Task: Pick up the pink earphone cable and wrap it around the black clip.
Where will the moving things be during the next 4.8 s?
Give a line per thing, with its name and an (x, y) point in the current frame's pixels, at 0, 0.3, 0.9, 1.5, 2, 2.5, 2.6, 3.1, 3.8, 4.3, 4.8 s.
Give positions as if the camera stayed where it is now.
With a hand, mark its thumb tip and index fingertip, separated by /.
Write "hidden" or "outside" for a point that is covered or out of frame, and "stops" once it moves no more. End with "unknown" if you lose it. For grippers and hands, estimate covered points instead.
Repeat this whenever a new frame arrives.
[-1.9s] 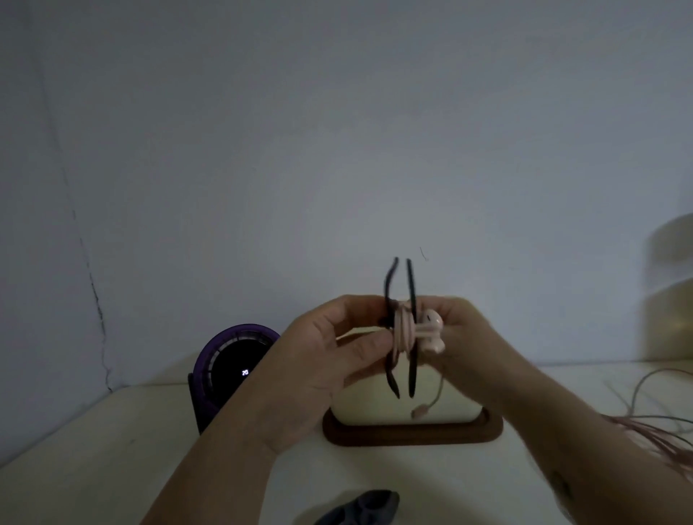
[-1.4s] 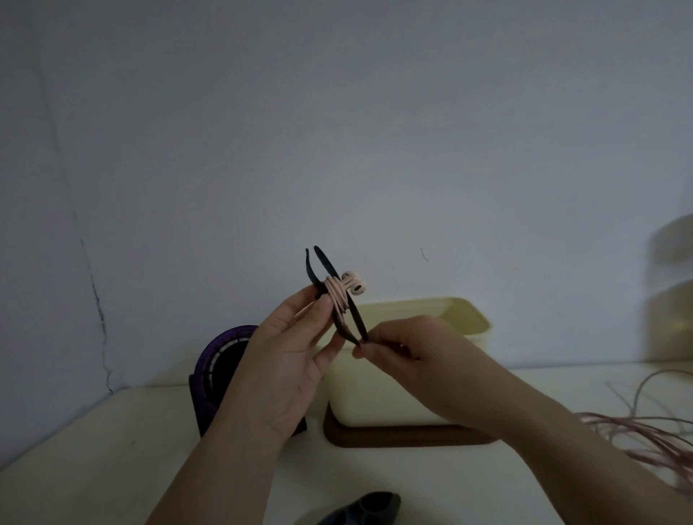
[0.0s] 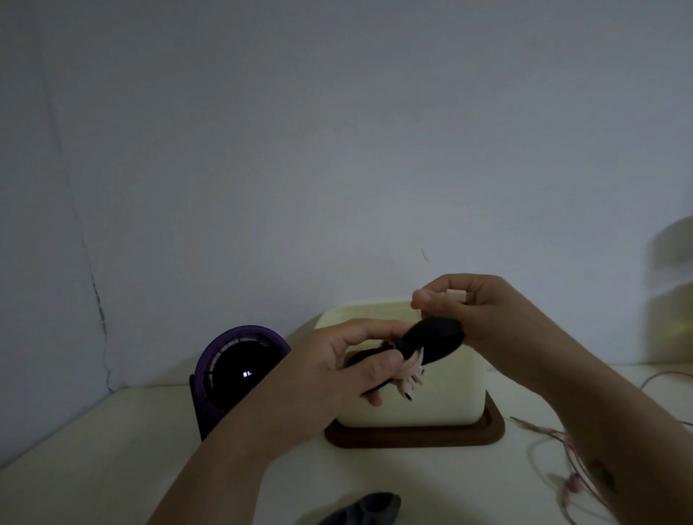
black cable clip: (407, 349) (405, 337) (374, 342) (367, 347) (383, 343) (395, 344) (404, 355) (386, 354) (364, 328) (364, 322) (355, 319)
pale pink earphones: (409, 368) (399, 351) (376, 340) (365, 345) (376, 335) (387, 337) (397, 350) (378, 346) (358, 322) (363, 317) (355, 312)
left hand: (411, 356)/(421, 333) (400, 345)/(382, 312) (376, 314)/(397, 305) (366, 340)/(388, 301) (389, 341)/(398, 308) (404, 353)/(412, 316) (400, 366)/(417, 321) (399, 355)/(406, 320) (364, 310)/(387, 302) (359, 304)/(378, 283) (359, 308)/(369, 262)
right hand: (415, 299)/(412, 315) (396, 303)/(399, 320) (393, 306)/(400, 319) (386, 309)/(384, 315) (399, 301)/(399, 305) (415, 287)/(414, 295) (410, 294)/(411, 303) (403, 295)/(404, 303) (365, 327)/(360, 325) (393, 312)/(381, 310) (378, 315)/(369, 314)

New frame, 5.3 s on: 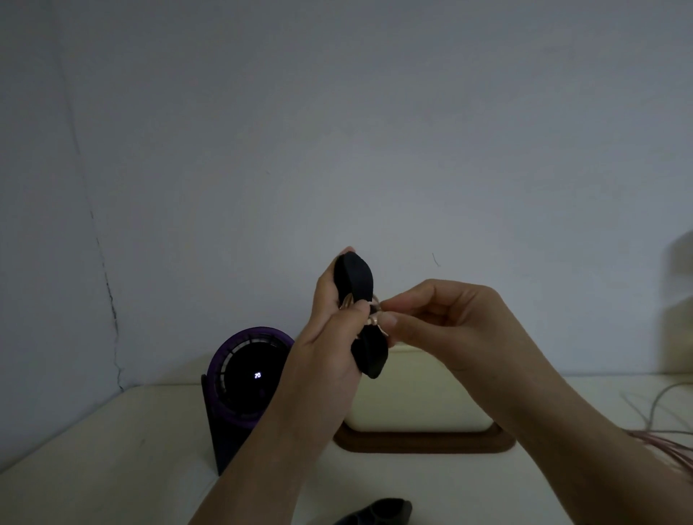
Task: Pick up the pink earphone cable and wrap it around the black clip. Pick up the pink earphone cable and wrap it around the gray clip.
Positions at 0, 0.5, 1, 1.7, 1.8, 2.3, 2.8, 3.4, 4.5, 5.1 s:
black cable clip: (362, 315) (363, 311) (365, 313) (355, 324) (359, 319) (442, 340) hidden hidden hidden hidden
pale pink earphones: (363, 310) (359, 307) (360, 308) (352, 325) (358, 321) hidden hidden hidden hidden hidden
long pink earphone cable: (665, 444) (665, 444) (665, 444) (665, 444) (665, 444) (665, 444) outside hidden outside outside
left hand: (372, 297)/(373, 254) (390, 324)/(369, 241) (379, 323)/(366, 239) (352, 309)/(362, 285) (373, 312)/(358, 275) (371, 392)/(368, 334) (466, 432)/(474, 384) (592, 498)/(592, 507) (106, 377)/(100, 430) (181, 369)/(203, 383)
right hand: (382, 324)/(377, 318) (386, 318)/(375, 312) (383, 319)/(374, 317) (355, 359)/(369, 326) (365, 354)/(372, 332) (422, 310)/(427, 304) (636, 469)/(625, 459) (671, 470)/(650, 472) (595, 364)/(588, 372) (518, 426)/(528, 439)

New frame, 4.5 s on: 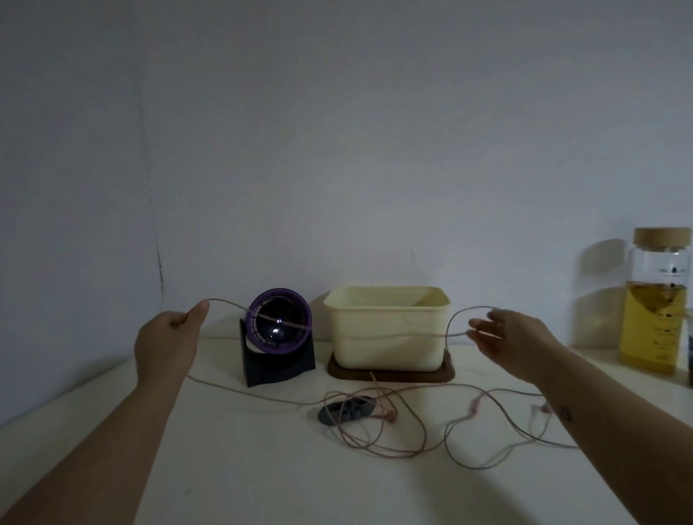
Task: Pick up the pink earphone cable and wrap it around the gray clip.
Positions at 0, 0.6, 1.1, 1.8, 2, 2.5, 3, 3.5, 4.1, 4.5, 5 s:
long pink earphone cable: (395, 417) (380, 412) (389, 401) (454, 364) (435, 378) (372, 364) (368, 343) (355, 349) (311, 339) (306, 377) (303, 409)
left hand: (203, 298)/(195, 330) (242, 300)/(254, 310) (324, 217)/(325, 201) (143, 286)/(138, 271) (200, 321)/(200, 313) (289, 323)/(273, 341) (339, 262)/(354, 264) (266, 239)/(272, 246) (359, 283)/(368, 287) (253, 285)/(264, 292) (257, 283)/(254, 296)
right hand: (490, 314)/(483, 317) (446, 354)/(450, 360) (291, 352)/(291, 316) (455, 285)/(451, 297) (413, 285)/(411, 308) (346, 289)/(346, 311) (392, 220)/(379, 234) (459, 228)/(452, 229) (400, 173)/(392, 183) (495, 243)/(484, 234) (484, 343)/(484, 360)

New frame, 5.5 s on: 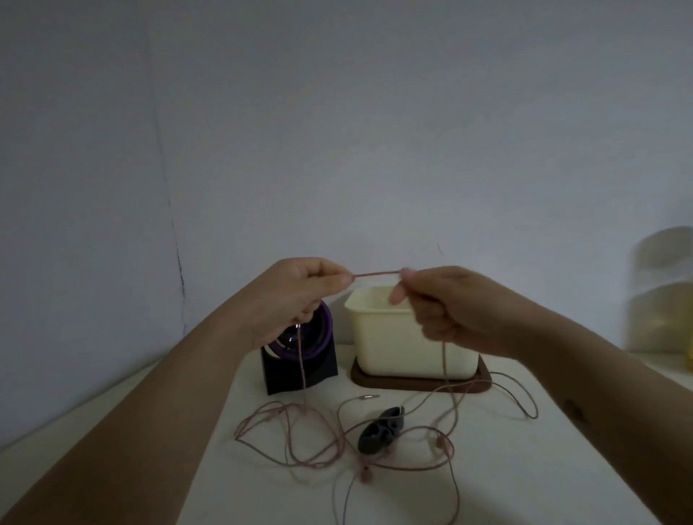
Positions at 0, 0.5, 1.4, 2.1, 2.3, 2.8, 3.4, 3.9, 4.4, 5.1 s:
long pink earphone cable: (346, 438) (309, 423) (348, 430) (398, 430) (398, 432) (417, 437) (416, 440) (433, 428) (456, 418) (458, 417)
left hand: (348, 278)/(354, 285) (240, 251)/(247, 261) (342, 268)/(343, 299) (285, 346)/(294, 349) (342, 325)/(345, 300) (289, 273)/(297, 272) (287, 277)/(285, 288) (364, 275)/(364, 284) (275, 297)/(280, 308) (280, 303)/(287, 304)
right hand: (400, 269)/(389, 302) (588, 279)/(559, 294) (392, 256)/(377, 283) (481, 211)/(460, 209) (436, 221)/(408, 229) (508, 239)/(485, 245) (518, 351)/(517, 347) (398, 266)/(384, 288) (518, 249)/(499, 262) (538, 342)/(529, 360)

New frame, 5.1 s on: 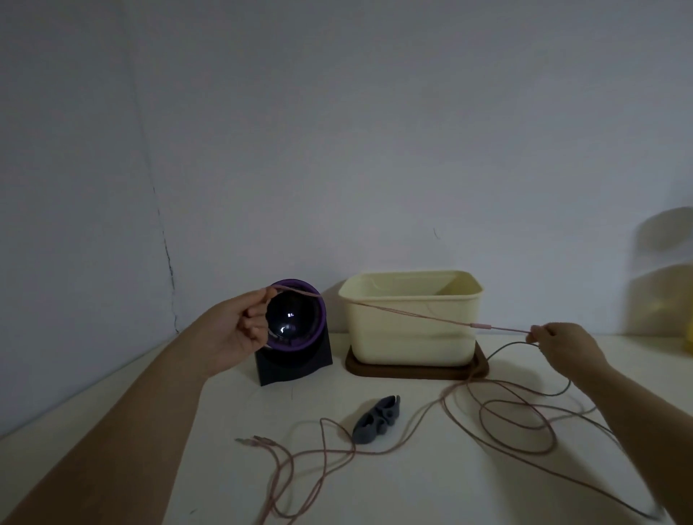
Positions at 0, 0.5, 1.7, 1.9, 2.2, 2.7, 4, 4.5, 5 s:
long pink earphone cable: (455, 406) (444, 411) (435, 362) (432, 357) (440, 359) (448, 358) (448, 357) (475, 364) (461, 359)
gray cable clip: (376, 419) (376, 419) (376, 255) (373, 245) (352, 235) (368, 307) (386, 318) (342, 275) (358, 281)
left hand: (269, 292)/(276, 293) (335, 281)/(352, 289) (373, 271)/(369, 257) (364, 263)/(379, 265) (347, 242)/(343, 254) (363, 312)/(367, 307) (401, 310)/(400, 306) (342, 269)/(348, 271) (355, 273)/(359, 272)
right hand: (536, 328)/(527, 346) (373, 372)/(360, 370) (378, 250)/(375, 248) (417, 227)/(372, 239) (372, 277)/(361, 293) (399, 291)/(401, 303) (386, 273)/(388, 281) (363, 273)/(371, 275) (357, 294)/(360, 295)

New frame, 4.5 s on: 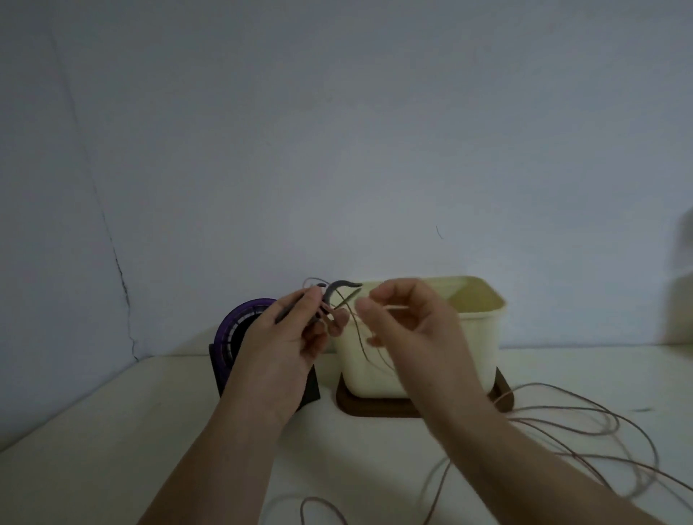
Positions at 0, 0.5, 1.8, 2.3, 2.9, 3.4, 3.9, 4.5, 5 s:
long pink earphone cable: (520, 428) (500, 422) (476, 426) (476, 429) (516, 423) (519, 418) (476, 427) (526, 422) (535, 424)
gray cable clip: (323, 300) (345, 307) (388, 338) (393, 341) (325, 288) (348, 296) (345, 298) (317, 294) (334, 308)
left hand: (323, 290)/(332, 291) (341, 296)/(347, 293) (395, 350)/(410, 343) (402, 354)/(395, 336) (327, 285)/(342, 286) (351, 294)/(361, 290) (349, 295)/(358, 287) (316, 286)/(344, 282) (336, 297)/(353, 290)
right hand: (352, 298)/(364, 301) (345, 326)/(349, 328) (398, 279)/(356, 290) (401, 316)/(398, 335) (352, 309)/(360, 287) (357, 312)/(363, 303) (365, 302)/(366, 297) (343, 344)/(328, 349) (361, 357)/(342, 349)

